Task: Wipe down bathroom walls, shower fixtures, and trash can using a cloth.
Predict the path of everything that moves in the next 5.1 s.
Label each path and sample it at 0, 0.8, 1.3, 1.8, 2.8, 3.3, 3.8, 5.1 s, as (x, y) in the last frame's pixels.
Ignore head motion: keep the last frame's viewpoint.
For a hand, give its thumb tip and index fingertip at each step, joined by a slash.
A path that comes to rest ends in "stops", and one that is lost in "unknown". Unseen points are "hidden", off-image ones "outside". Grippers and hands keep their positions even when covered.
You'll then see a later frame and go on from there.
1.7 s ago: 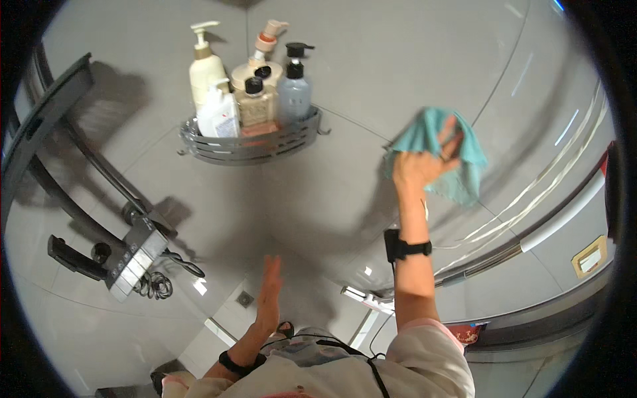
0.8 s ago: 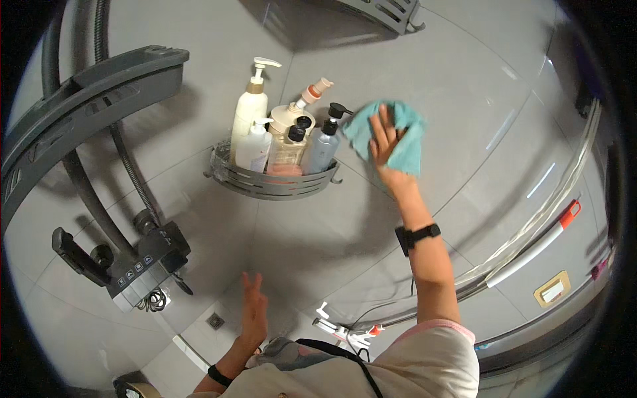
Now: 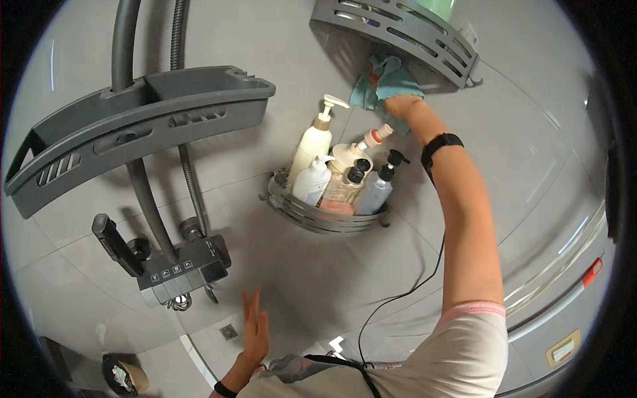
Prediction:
teal cleaning cloth: (386, 85) (433, 122) (284, 68) (304, 70) (243, 174) (193, 242) (184, 269) (145, 240)
black handheld bidet sprayer: (117, 245) (117, 245) (117, 245) (117, 245) (117, 245) (117, 245) (117, 245) (129, 230)
left hand: (266, 312)/(257, 292) (231, 312)/(221, 288) (209, 334)/(196, 310) (118, 315)/(91, 293) (167, 345)/(145, 329) (184, 354)/(162, 339) unknown
right hand: (393, 109)/(394, 110) (442, 110)/(442, 90) (262, 56)/(288, 33) (289, 50)/(322, 41) (242, 177)/(251, 154) (197, 252)/(191, 236) (175, 289)/(165, 271) (138, 245)/(142, 227)

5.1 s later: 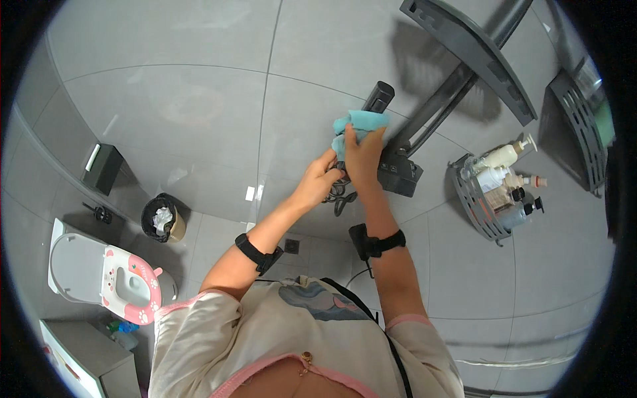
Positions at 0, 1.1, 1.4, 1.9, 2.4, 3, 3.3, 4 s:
teal cleaning cloth: (358, 127) (338, 120) (308, 167) (313, 180) (307, 198) (296, 208) (298, 208) (331, 197)
black handheld bidet sprayer: (370, 111) (355, 93) (329, 135) (334, 159) (327, 178) (318, 176) (311, 179) (307, 194)
left hand: (340, 173)/(349, 150) (309, 131)/(314, 133) (299, 185)/(296, 181) (280, 205)/(262, 195) (286, 224)/(280, 213) (287, 230)/(283, 219) (284, 229)/(285, 231) (287, 236)/(284, 238)
right hand: (350, 127)/(362, 117) (350, 103)/(347, 95) (308, 164)/(300, 164) (310, 167)/(307, 176) (318, 185)/(307, 203) (301, 189)/(298, 208) (311, 184)/(298, 198) (349, 179)/(327, 190)

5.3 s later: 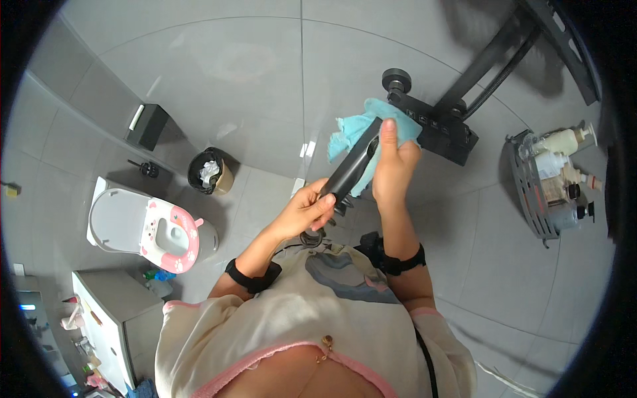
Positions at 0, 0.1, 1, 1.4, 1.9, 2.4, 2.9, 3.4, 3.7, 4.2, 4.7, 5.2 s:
teal cleaning cloth: (370, 134) (371, 134) (361, 140) (344, 164) (359, 168) (331, 158) (327, 189) (333, 184) (349, 181) (325, 182) (434, 100) (388, 110)
black handheld bidet sprayer: (355, 161) (357, 160) (340, 172) (347, 192) (361, 183) (348, 126) (330, 124) (248, 96) (206, 101) (263, 104) (302, 113) (313, 123)
left hand: (332, 194)/(344, 187) (331, 192)/(344, 187) (318, 187)/(335, 202) (333, 202)/(334, 176) (347, 203)/(347, 174) (312, 155)/(343, 158) (330, 107)/(337, 106) (227, 74)/(244, 71) (182, 89)/(192, 80) (256, 90)/(261, 82) (315, 124)/(309, 101) (324, 133)/(320, 109)
right hand: (383, 122)/(372, 132) (395, 122)/(379, 127) (376, 132)/(360, 124) (362, 149)/(346, 139) (392, 157)/(370, 144) (329, 152)/(328, 144) (338, 147)/(327, 151) (317, 193)/(326, 192) (342, 179)/(340, 183) (323, 179)/(324, 182) (415, 108)/(422, 102) (392, 115)/(393, 107)

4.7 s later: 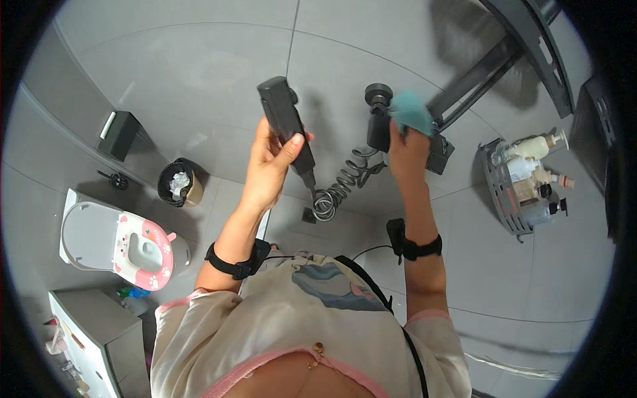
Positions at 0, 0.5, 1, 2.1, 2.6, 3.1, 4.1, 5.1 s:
teal cleaning cloth: (411, 112) (366, 122) (406, 138) (384, 124) (377, 126) (436, 143) (413, 140) (410, 135)
black handheld bidet sprayer: (287, 126) (294, 136) (276, 146) (300, 149) (302, 145) (347, 98) (383, 62) (390, 79)
left hand: (299, 137)/(293, 114) (307, 146)/(302, 121) (287, 154)/(282, 131) (307, 160)/(304, 140) (307, 158)/(308, 139) (348, 107)/(348, 93) (377, 50)/(378, 57) (385, 72)/(391, 73)
right hand: (393, 120)/(400, 114) (369, 127)/(370, 119) (436, 116)/(436, 107) (379, 104)/(398, 108) (386, 123)/(392, 124) (446, 135)/(448, 137) (417, 135)/(423, 134) (412, 134)/(420, 131)

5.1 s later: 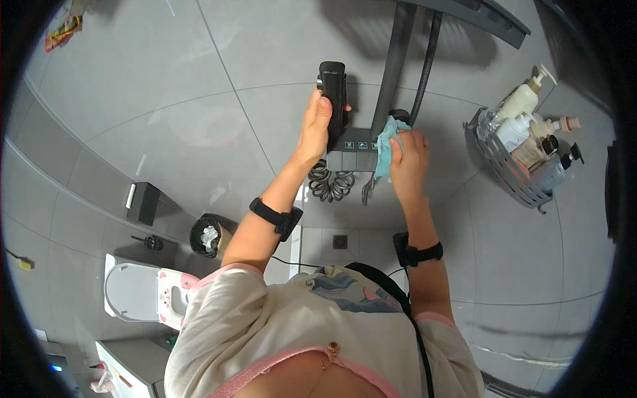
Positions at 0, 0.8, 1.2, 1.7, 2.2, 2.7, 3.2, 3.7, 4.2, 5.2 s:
teal cleaning cloth: (389, 144) (410, 159) (496, 99) (430, 24) hidden hidden hidden hidden hidden hidden
left hand: (325, 97)/(342, 92) (256, 175)/(268, 97) (83, 360)/outside (112, 359)/outside (413, 49)/outside (395, 36)/outside unknown
right hand: (391, 142)/(398, 137) (418, 149)/(418, 146) (513, 101)/(515, 89) (439, 21)/(444, 1) unknown

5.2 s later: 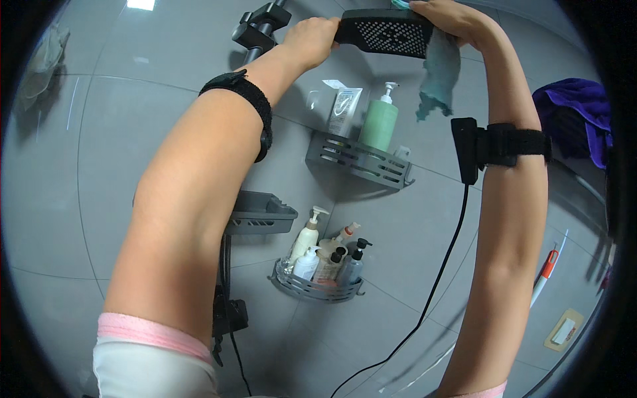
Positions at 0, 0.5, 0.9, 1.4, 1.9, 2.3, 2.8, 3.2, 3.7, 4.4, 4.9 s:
teal cleaning cloth: (439, 68) (477, 36) (417, 77) (362, 59) (297, 65) (283, 79) (278, 82) (249, 72) (252, 121) (228, 176) (245, 111)
left hand: (332, 42)/(333, 30) (340, 43)/(341, 30) (337, 38)/(339, 31) (335, 61)/(339, 21) (264, 226)/(299, 202) (270, 299)/(309, 285) (223, 316)/(251, 302) (191, 288)/(213, 265) (152, 270)/(164, 249) (138, 292)/(144, 277) (144, 284)/(147, 272)
right hand: (416, 10)/(421, 26) (387, 14)/(396, 20) (449, 1)/(431, 16) (428, 56)/(406, 36) (310, 29)/(334, 39) (301, 37)/(319, 46) (292, 44)/(303, 57) (220, 82)/(244, 62) (243, 80)/(247, 71) (221, 174)/(221, 169) (249, 72)/(253, 74)

